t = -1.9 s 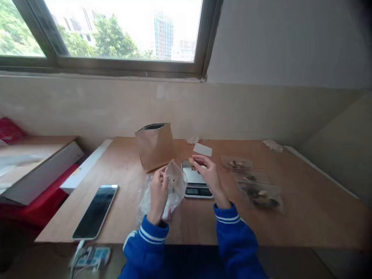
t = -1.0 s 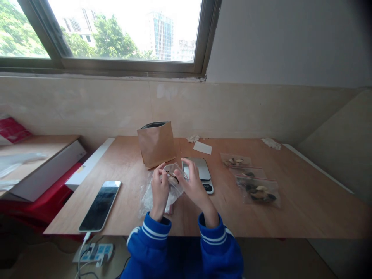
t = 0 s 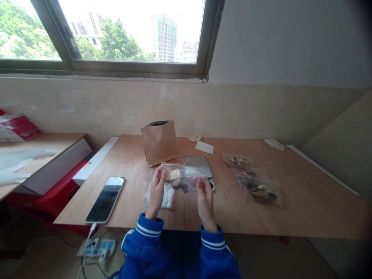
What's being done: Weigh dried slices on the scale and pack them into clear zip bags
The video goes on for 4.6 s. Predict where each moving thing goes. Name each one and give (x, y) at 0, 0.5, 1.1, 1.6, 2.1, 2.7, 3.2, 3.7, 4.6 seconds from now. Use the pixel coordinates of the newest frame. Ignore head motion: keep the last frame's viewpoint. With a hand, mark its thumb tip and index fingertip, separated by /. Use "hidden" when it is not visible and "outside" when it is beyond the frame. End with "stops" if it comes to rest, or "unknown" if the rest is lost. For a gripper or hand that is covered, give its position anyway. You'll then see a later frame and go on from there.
clear zip bag with dried slices: (181, 179) (184, 182) (187, 183) (188, 185) (190, 186) (187, 187) (188, 187) (188, 189) (182, 189)
left hand: (165, 171)/(168, 167) (168, 173)/(172, 172) (172, 171)/(173, 172) (169, 173)/(171, 175) (171, 177)/(172, 179) (172, 179)/(171, 181) (175, 180)/(175, 180) (175, 179)/(174, 179) (178, 180)/(178, 180)
right hand: (198, 179)/(193, 181) (203, 179)/(197, 180) (206, 178)/(199, 175) (209, 176)/(203, 175) (211, 178)/(206, 178) (202, 180)/(200, 179) (202, 179)/(199, 179) (201, 183)/(200, 184) (185, 176)/(182, 183)

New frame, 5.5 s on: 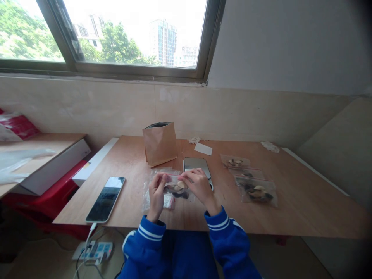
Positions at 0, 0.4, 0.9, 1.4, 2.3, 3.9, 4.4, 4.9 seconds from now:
clear zip bag with dried slices: (176, 187) (174, 184) (175, 182) (218, 197) (217, 163) (221, 160) stops
brown kraft paper pouch: (160, 144) (160, 144) (160, 144) (160, 144) (160, 144) (169, 161) stops
left hand: (166, 175)/(169, 182) (159, 171)/(163, 176) (158, 168)/(161, 172) (198, 185)/(201, 190) (145, 133)/(141, 127) (168, 172)/(168, 173) (169, 172)/(169, 172) (165, 164)/(165, 164)
right hand: (182, 176)/(181, 181) (182, 174)/(183, 178) (191, 173)/(191, 179) (240, 181)/(235, 189) (211, 166)/(212, 161) unknown

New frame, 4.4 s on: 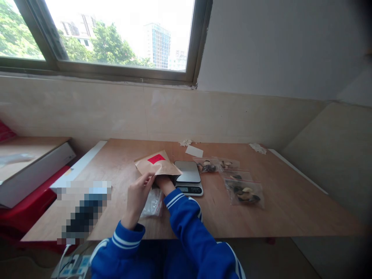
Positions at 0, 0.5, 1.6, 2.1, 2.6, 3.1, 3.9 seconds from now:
brown kraft paper pouch: (158, 166) (157, 163) (162, 158) stops
handful of dark dried slices: hidden hidden (161, 155) (181, 145) (184, 164) stops
left hand: (155, 177)/(156, 177) (151, 169)/(152, 169) (154, 159)/(156, 158) (150, 150)/(151, 151) (150, 150)/(151, 151) (150, 152)/(151, 152) (150, 154)/(151, 153)

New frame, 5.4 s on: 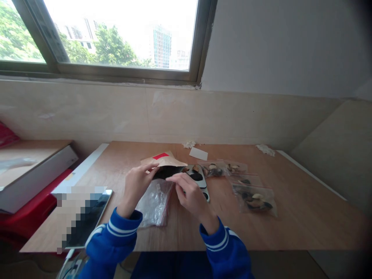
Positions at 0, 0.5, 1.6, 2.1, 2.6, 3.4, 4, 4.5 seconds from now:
brown kraft paper pouch: (164, 165) (163, 167) (164, 167) (162, 168) (162, 169) (162, 168) (155, 155) (153, 152)
orange-brown dried slice: hidden hidden hidden hidden hidden (189, 183) (197, 181) (194, 181)
left hand: (157, 168)/(158, 166) (158, 176)/(161, 171) (156, 169)/(157, 166) (153, 179)/(156, 173) (153, 183)/(155, 176) (152, 174)/(153, 169) (145, 147)/(137, 139) (147, 159)/(134, 144)
right hand: (180, 182)/(169, 181) (157, 169)/(150, 166) (203, 184)/(197, 178) (160, 180)/(154, 180) unknown

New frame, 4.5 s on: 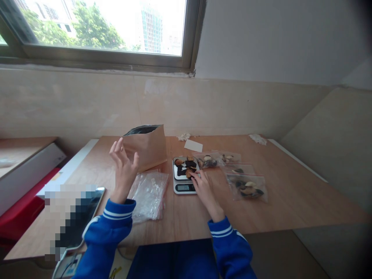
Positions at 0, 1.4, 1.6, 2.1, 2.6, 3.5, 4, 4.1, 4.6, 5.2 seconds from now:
brown kraft paper pouch: (148, 147) (148, 147) (148, 147) (148, 147) (148, 147) (148, 147) (148, 147) (148, 147) (148, 146) (153, 162)
stack of empty clear zip bags: (148, 196) (148, 196) (148, 196) (146, 194) (148, 204) (146, 194) (146, 202) stops
small brown dried slice: hidden (188, 155) (199, 153) (205, 168) (213, 185) (213, 185) (213, 185) (213, 185) (213, 185) (204, 178)
black dried slice: hidden (181, 172) (181, 172) (181, 172) (181, 172) (181, 172) (180, 171) (185, 167) (212, 176) (213, 176)
left hand: (139, 154)/(123, 139) (161, 195)/(159, 201) (161, 195)/(159, 201) (158, 195)/(157, 203) (146, 197)/(147, 205) (161, 185)/(157, 189) (140, 167)/(138, 166) (132, 152)/(130, 147) (138, 127)/(138, 131) (140, 162)/(138, 162)
right hand: (194, 178)/(188, 174) (188, 155)/(188, 156) (198, 154)/(197, 153) (201, 183)/(199, 180) (168, 188)/(167, 199) (187, 167)/(186, 164) (178, 169)/(178, 168) (182, 167)/(181, 165) (216, 178)/(213, 174) (203, 179)/(199, 174)

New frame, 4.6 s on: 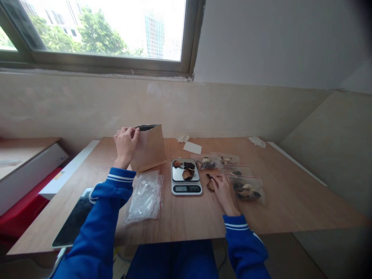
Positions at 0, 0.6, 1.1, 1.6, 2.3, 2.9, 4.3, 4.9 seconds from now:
brown kraft paper pouch: (147, 147) (151, 162) (154, 166) (152, 167) (152, 168) (154, 167) (144, 146) (144, 146)
small brown dried slice: (210, 186) (200, 179) (176, 168) hidden hidden hidden hidden hidden
dark-edged dried slice: hidden hidden hidden hidden hidden (183, 179) (193, 178) (193, 178)
left hand: (137, 129)/(137, 133) (138, 162)/(137, 162) (142, 170)/(141, 171) (143, 184)/(144, 185) (143, 183)/(143, 184) (140, 172)/(138, 173) (159, 192)/(154, 194) (157, 195)/(155, 198)
right hand: (213, 179)/(210, 176) (199, 180)/(196, 175) (178, 177)/(171, 172) unknown

